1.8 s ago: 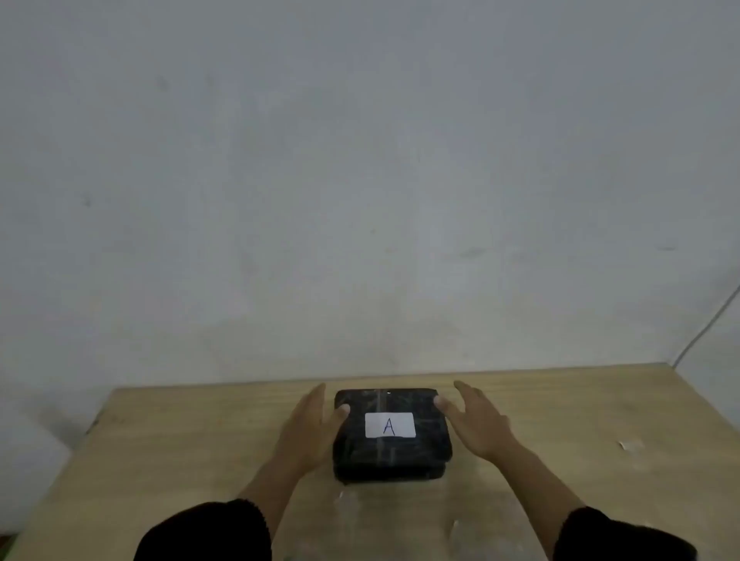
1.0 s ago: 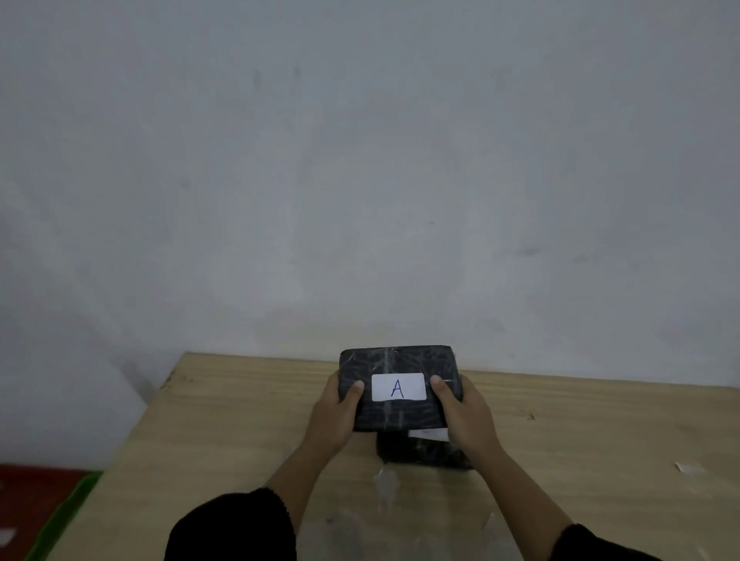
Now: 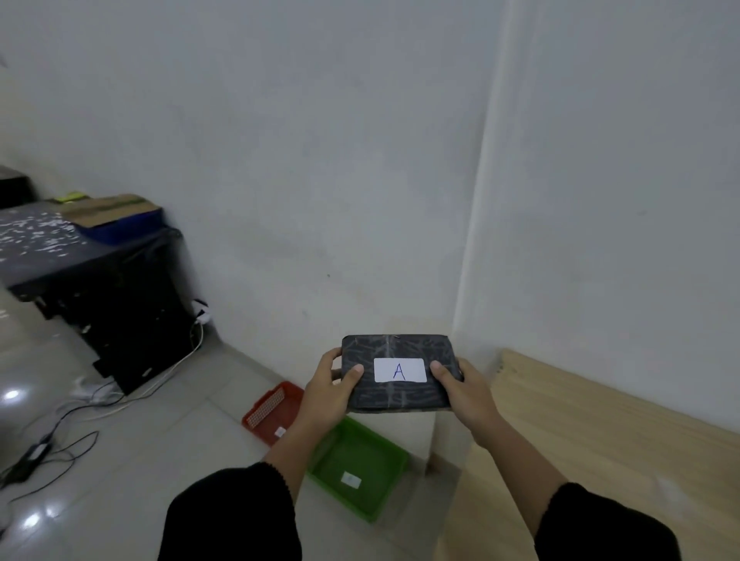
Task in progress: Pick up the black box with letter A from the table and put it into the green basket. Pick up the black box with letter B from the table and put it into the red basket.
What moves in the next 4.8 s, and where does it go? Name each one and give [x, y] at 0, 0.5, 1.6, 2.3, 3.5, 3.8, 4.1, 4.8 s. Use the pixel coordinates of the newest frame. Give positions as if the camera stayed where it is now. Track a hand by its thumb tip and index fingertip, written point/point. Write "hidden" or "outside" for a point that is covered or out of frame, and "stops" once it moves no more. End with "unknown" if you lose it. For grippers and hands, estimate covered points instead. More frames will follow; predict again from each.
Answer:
black box labeled A: [399, 371] [340, 318] [338, 359] [354, 453] [349, 447] stops
left hand: [360, 363]/[347, 347] [305, 308]/[305, 298] [315, 338]/[321, 332] [326, 430]/[331, 418] [329, 436]/[333, 423] [322, 420]/[328, 412] [324, 358]/[329, 353] [374, 283]/[386, 278]
right hand: [432, 360]/[434, 361] [359, 307]/[367, 312] [346, 353]/[353, 357] [358, 449]/[368, 454] [356, 448]/[369, 453] [348, 429]/[361, 435] [348, 364]/[365, 370] [414, 302]/[452, 304]

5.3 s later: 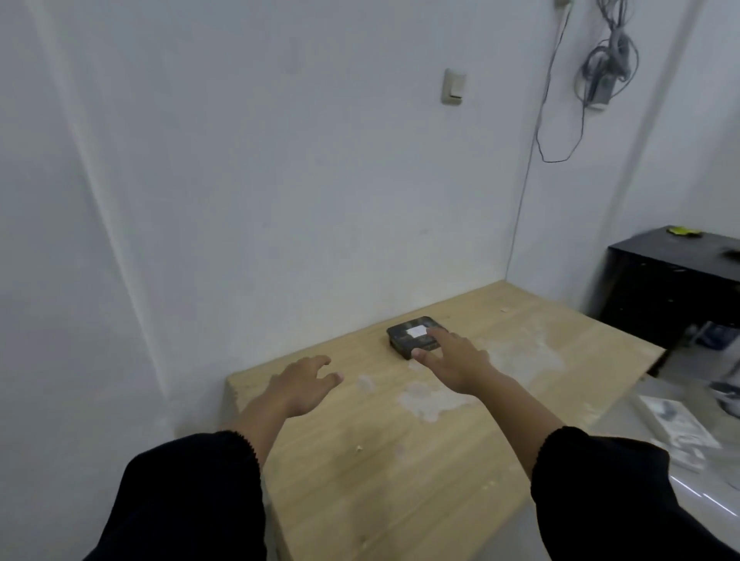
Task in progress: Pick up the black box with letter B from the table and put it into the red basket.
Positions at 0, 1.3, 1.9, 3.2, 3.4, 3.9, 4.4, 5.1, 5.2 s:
black box labeled B: [416, 335] [416, 335] [418, 336] [346, 378] [278, 450] outside outside outside outside
left hand: [341, 372]/[329, 359] [407, 323]/[384, 319] [402, 337]/[387, 337] [323, 404]/[300, 403] [239, 501]/[214, 496] outside outside outside outside
right hand: [412, 348]/[427, 328] [449, 305]/[447, 303] [431, 323]/[433, 330] [356, 356]/[352, 354] [295, 418]/[293, 412] outside/[17, 559] outside outside outside

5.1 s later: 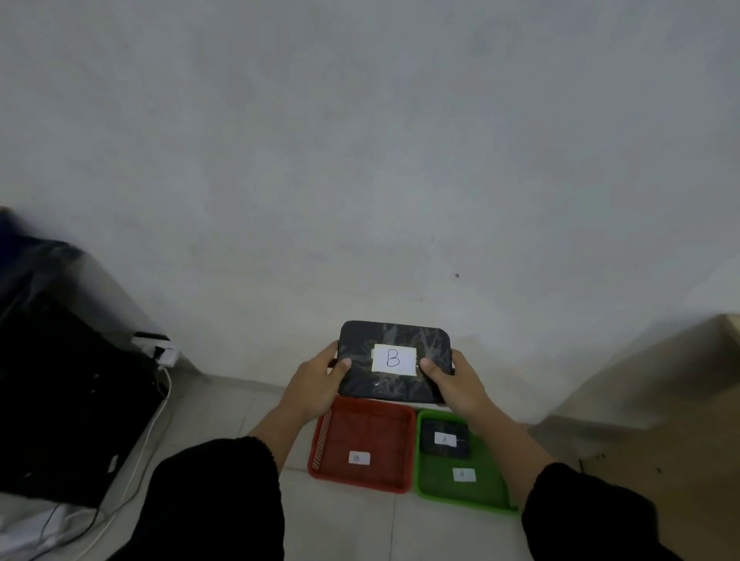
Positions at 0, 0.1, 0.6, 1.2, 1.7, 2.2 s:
black box labeled B: [394, 361] [384, 358] [360, 376] [364, 427] [365, 425] [349, 423]
left hand: [346, 356]/[352, 337] [339, 351]/[345, 334] [328, 370]/[332, 357] [340, 425]/[339, 410] [334, 421]/[327, 402] [334, 421]/[327, 403]
right hand: [421, 356]/[434, 349] [408, 354]/[424, 349] [377, 375]/[389, 377] [374, 428]/[384, 427] [374, 425]/[383, 425] [360, 423]/[367, 423]

